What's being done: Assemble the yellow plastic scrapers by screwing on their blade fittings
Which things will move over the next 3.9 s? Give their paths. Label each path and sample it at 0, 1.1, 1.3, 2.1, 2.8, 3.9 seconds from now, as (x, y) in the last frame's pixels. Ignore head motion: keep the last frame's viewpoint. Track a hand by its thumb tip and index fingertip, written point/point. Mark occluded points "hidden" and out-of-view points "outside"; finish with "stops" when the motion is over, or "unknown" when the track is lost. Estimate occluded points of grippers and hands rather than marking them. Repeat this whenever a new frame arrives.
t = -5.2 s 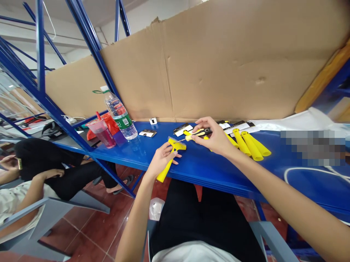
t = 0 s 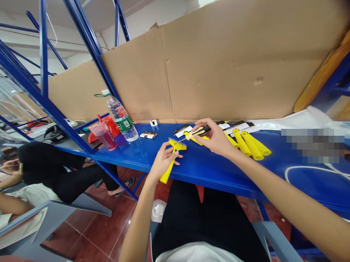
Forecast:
yellow and black screwdriver: (193, 135) (194, 136) (195, 136) (200, 129) (192, 137) (193, 139)
yellow plastic scraper: (171, 160) (171, 160) (171, 161) (169, 159) (149, 145) (170, 148)
yellow blade clamp plate: (178, 145) (177, 145) (178, 146) (176, 143) (159, 137) (162, 137)
left hand: (182, 151)/(174, 144) (181, 152)/(174, 143) (181, 152)/(176, 144) (177, 147)/(172, 141) (157, 137)/(153, 136) (172, 150)/(179, 146)
right hand: (192, 137)/(196, 127) (192, 134)/(195, 127) (193, 132)/(196, 128) (194, 127)/(199, 134) (187, 136)/(192, 142) (186, 138)/(193, 143)

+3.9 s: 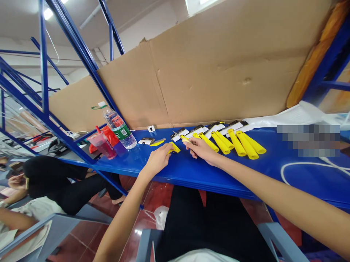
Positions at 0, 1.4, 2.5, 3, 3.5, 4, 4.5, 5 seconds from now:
yellow and black screwdriver: (187, 143) (192, 142) (192, 151) (192, 153) (188, 152) (192, 142) (192, 142) (179, 126)
yellow plastic scraper: (166, 154) (136, 149) stops
yellow plastic scraper: (189, 142) (188, 140) (167, 138) (166, 144) (160, 147) (161, 150) (152, 152) (150, 156)
black and white card sleeve: (179, 135) (179, 135) (157, 133) (163, 140) (170, 144) (173, 150) (175, 150) (162, 128)
left hand: (168, 155)/(175, 150) (166, 142)/(166, 141) (153, 146)/(155, 141) (161, 151)/(162, 149) (165, 150)/(168, 145) (162, 149)/(167, 148) (151, 146)/(156, 148) (147, 147)/(157, 139)
right hand: (179, 142)/(187, 147) (192, 144)/(192, 141) (183, 146)/(189, 153) (181, 148)/(189, 155) (177, 152)/(186, 156) (179, 144)/(189, 146) (178, 146)/(182, 142) (167, 130)/(170, 127)

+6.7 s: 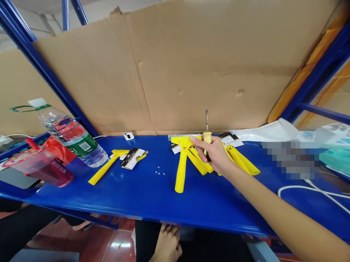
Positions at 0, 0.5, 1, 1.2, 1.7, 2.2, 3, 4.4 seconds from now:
yellow and black screwdriver: (207, 138) (203, 142) (207, 168) (195, 177) (212, 183) (219, 194) (212, 193) (182, 160)
yellow plastic scraper: (182, 163) (181, 169) (178, 207) (171, 220) (157, 207) (162, 206) (162, 204) (156, 201)
left hand: (179, 248)/(181, 240) (183, 258)/(182, 249) (186, 246)/(186, 230) (178, 238)/(181, 216) (169, 208)/(160, 185) (175, 195)/(173, 184) (176, 194)/(173, 183) (166, 183)/(163, 177)
right hand: (189, 137)/(200, 150) (186, 141)/(197, 153) (185, 167)/(193, 178) (173, 183)/(183, 191) (215, 190)/(213, 178) (220, 199)/(219, 190) (212, 198)/(209, 192) (172, 157)/(181, 154)

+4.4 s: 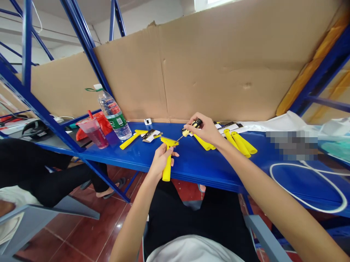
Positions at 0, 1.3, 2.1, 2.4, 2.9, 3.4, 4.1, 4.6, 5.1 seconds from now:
right hand: (183, 126)/(190, 126) (187, 126)/(189, 122) (186, 129)/(193, 121) (186, 131)/(192, 124) (185, 132)/(191, 135) (188, 126)/(190, 132) (187, 123)/(194, 127) (187, 123)/(188, 131) (189, 125)/(189, 124)

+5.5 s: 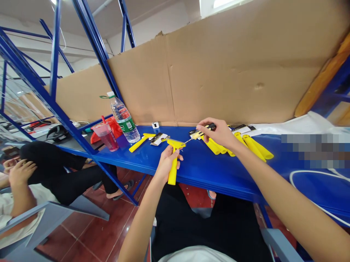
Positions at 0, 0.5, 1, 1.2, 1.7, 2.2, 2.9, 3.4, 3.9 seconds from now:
right hand: (196, 127)/(198, 128) (195, 131)/(198, 127) (194, 128)/(200, 123) (195, 130)/(200, 122) (194, 129)/(200, 123) (195, 130)/(200, 122) (194, 128)/(199, 125) (193, 127)/(198, 126) (189, 129)/(194, 128)

